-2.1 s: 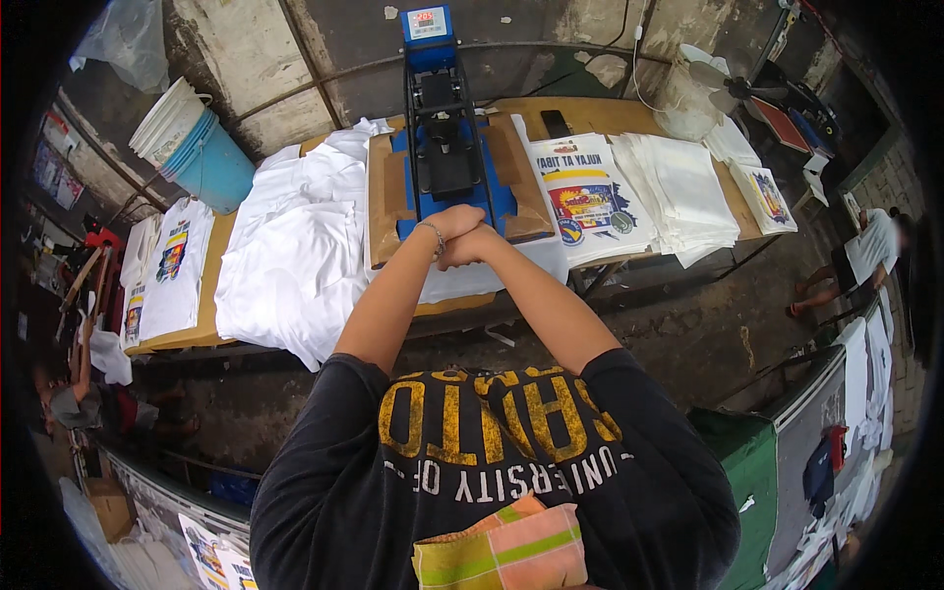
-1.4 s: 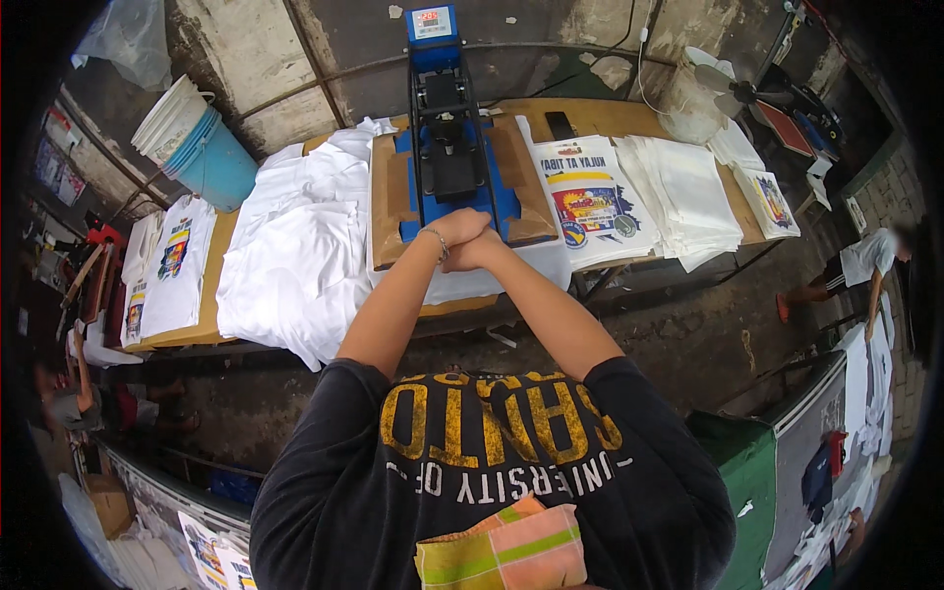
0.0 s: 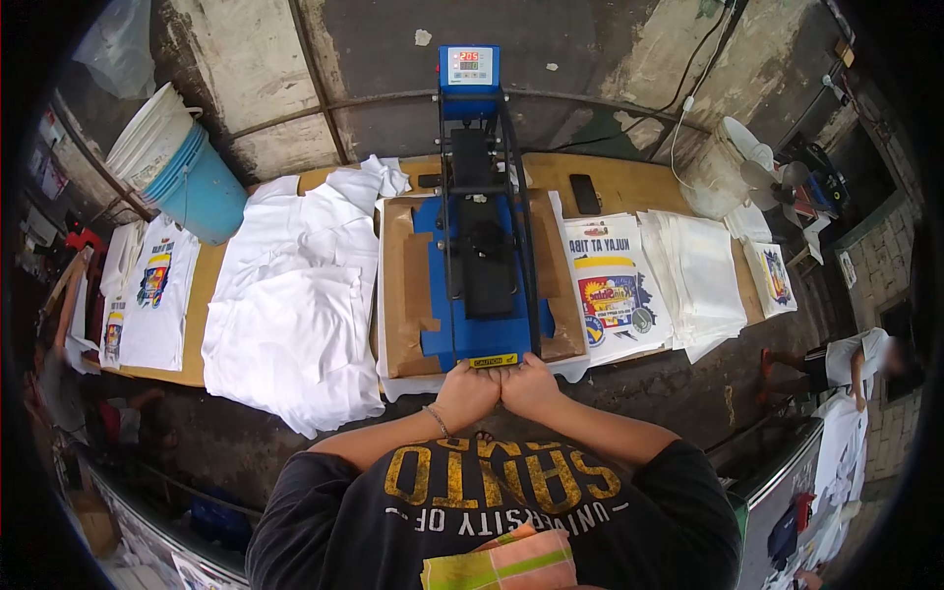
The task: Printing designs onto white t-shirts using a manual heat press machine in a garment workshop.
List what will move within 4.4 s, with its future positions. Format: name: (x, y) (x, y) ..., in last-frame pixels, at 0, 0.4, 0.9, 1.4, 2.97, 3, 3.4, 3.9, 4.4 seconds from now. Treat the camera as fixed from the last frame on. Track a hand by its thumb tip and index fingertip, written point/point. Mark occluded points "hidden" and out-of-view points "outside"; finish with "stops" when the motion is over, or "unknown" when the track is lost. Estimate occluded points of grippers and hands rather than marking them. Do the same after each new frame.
blue heat press lid with lever handle: (484, 280) (484, 282) (505, 317) (491, 248) stops
white t-shirt with colorful print: (420, 383) (420, 383) (420, 383) (420, 383) (420, 383) (420, 383) (483, 335) (487, 335) (456, 497)
used white transfer paper: hidden hidden hidden (479, 321) (703, 278) (703, 278) (703, 278) hidden hidden
left hand: (489, 387)/(486, 386) (491, 387)/(483, 386) (336, 406)/(289, 390) (260, 367)/(229, 354) (364, 396)/(353, 393) (359, 385)/(349, 380) (361, 371)/(375, 372) (327, 436)/(332, 421) outside
right hand: (504, 384)/(507, 382) (509, 386)/(512, 382) (686, 344)/(698, 328) (530, 333)/(562, 328) (674, 306)/(670, 305) (655, 311)/(647, 309) (592, 343)/(579, 347) (612, 289)/(598, 277) (298, 327)/(284, 339)

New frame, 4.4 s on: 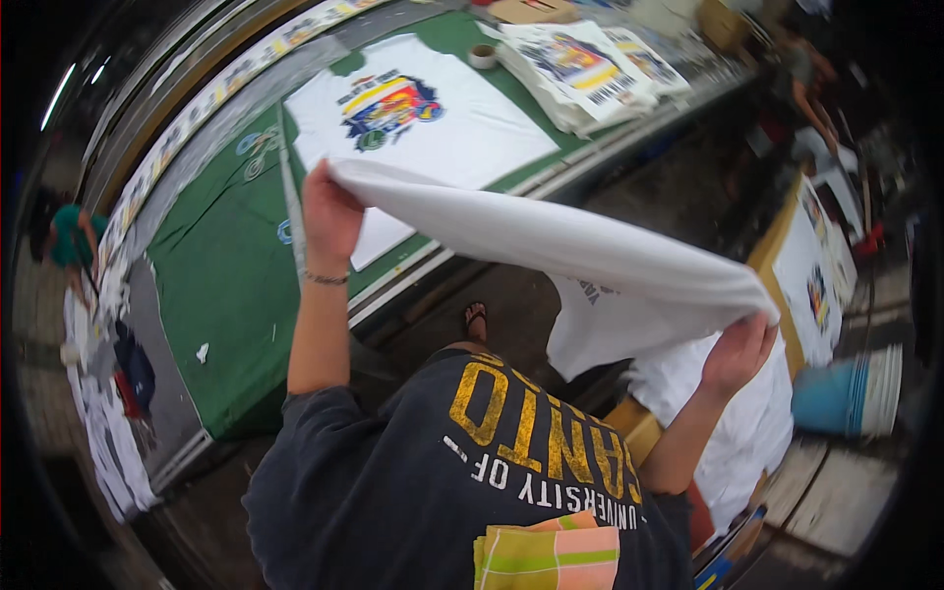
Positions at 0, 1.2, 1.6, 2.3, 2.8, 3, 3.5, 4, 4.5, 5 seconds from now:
white t-shirt with colorful print: (568, 265) (363, 79) (428, 204) (431, 241) (424, 247) (383, 231) (371, 148) stops
plain white t-shirt: (723, 413) (723, 413) (723, 413) (723, 413) (723, 413) (723, 413) (723, 413) (741, 336) (682, 347) (700, 254)
left hand: (317, 161)/(339, 152) (135, 182)/(146, 172) (292, 304)/(297, 313) (372, 416)/(352, 395) (362, 421)/(343, 398) (324, 402)/(307, 376) (412, 178)/(414, 170) (630, 148)/(638, 145) (765, 248)/(772, 243) (760, 124)/(760, 120)
right hand: (757, 319)/(759, 302) outside (587, 127)/(581, 133) (618, 249)/(608, 226) (612, 254)/(602, 228) (578, 265)/(580, 239) (693, 289)/(702, 286) (722, 482)/(722, 493) (635, 506)/(631, 511) (560, 467)/(550, 484)

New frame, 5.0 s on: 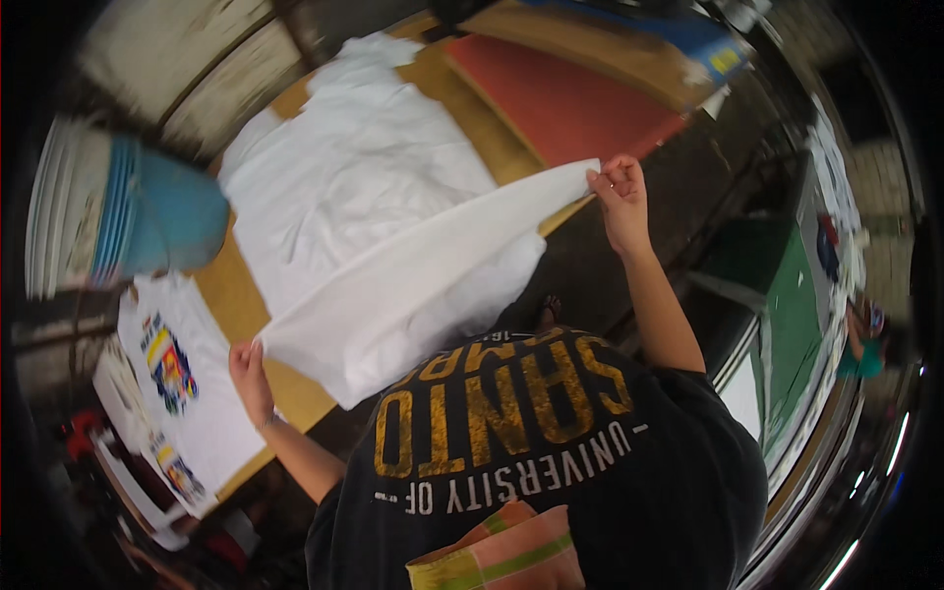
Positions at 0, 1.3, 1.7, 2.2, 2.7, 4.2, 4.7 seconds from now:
plain white t-shirt: (420, 288) (487, 218) (480, 254) (454, 247) (453, 252) (475, 270) (462, 268)
left hand: (257, 343)/(254, 345) (284, 334)/(281, 331) (330, 311)/(316, 308) (432, 348)/(404, 328) (406, 365)/(381, 364) (292, 273)/(296, 272) (353, 334)/(370, 320)
right hand: (597, 175)/(610, 166) (622, 68)/(621, 53) (529, 103)/(527, 79) (573, 207)/(543, 177) (585, 187)/(570, 160) (514, 85)/(502, 96) (544, 137)/(533, 153)

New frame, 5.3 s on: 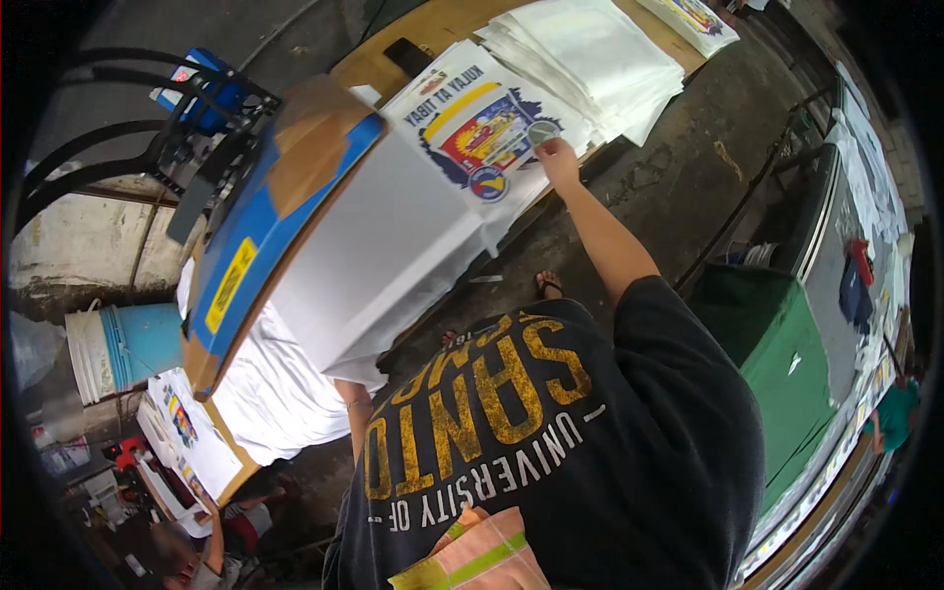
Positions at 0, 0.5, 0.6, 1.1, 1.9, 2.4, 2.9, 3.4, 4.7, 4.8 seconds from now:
transfer sheet with colorful mirrored design: (484, 136) (494, 131) (493, 130) (500, 116) (326, 294) (332, 289) (349, 265) (353, 260) (369, 235) (369, 235)
left hand: (339, 358)/(348, 351) (447, 368)/(453, 369) (455, 361)/(458, 364) (464, 337)/(467, 340) (311, 360)/(314, 352) (320, 315)/(298, 304) (324, 299)/(301, 289) (320, 298)/(299, 288) (283, 338)/(276, 324) (283, 338)/(276, 325)
right hand: (531, 149)/(541, 150) (568, 136)/(578, 136) (569, 133)/(577, 136) (544, 83)/(542, 82) (328, 348)/(320, 338) (416, 220)/(401, 197) (415, 195)/(400, 173) (413, 195)/(398, 174) (479, 134)/(458, 119) (483, 133)/(460, 115)

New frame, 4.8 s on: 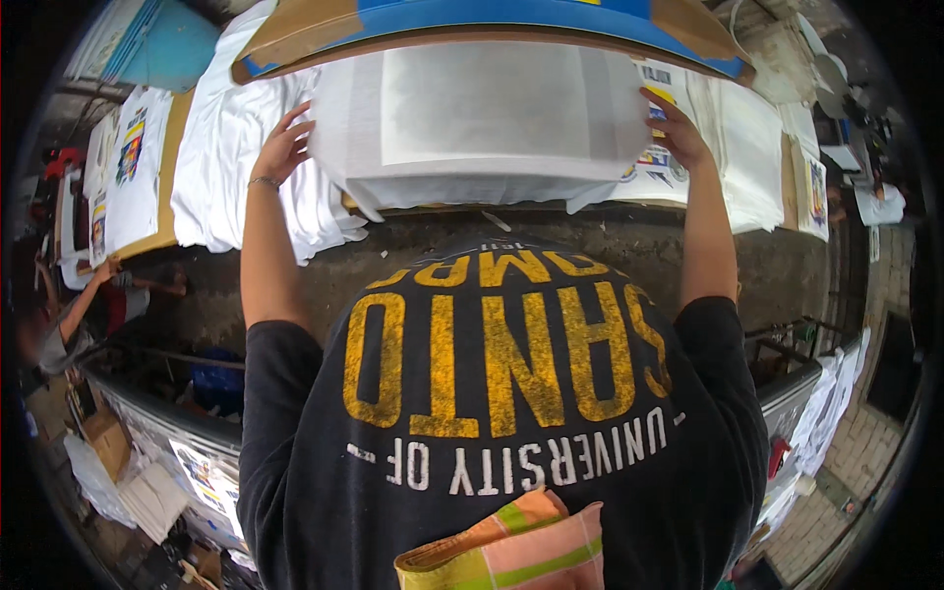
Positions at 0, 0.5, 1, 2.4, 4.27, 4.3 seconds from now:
blue heat press lid with lever handle: (494, 18) (494, 18) (494, 18) (595, 47) (674, 97) (674, 97)
plain white t-shirt: (479, 125) (562, 50) stops
plain white t-shirt: (236, 170) (236, 170) (236, 170) (236, 170) (376, 116) (376, 117)
transfer sheet with colorful mirrored design: (487, 103) (487, 103) (503, 97) (602, 127) hidden hidden
left hand: (311, 124)/(312, 106) (333, 125)/(327, 107) (397, 148)/(397, 125) outside (288, 174)/(287, 178) (293, 166)/(291, 171)
right hand: (651, 122)/(642, 93) (634, 126)/(636, 107) (600, 148)/(601, 128) outside (567, 137)/(557, 149) (517, 122)/(515, 136)

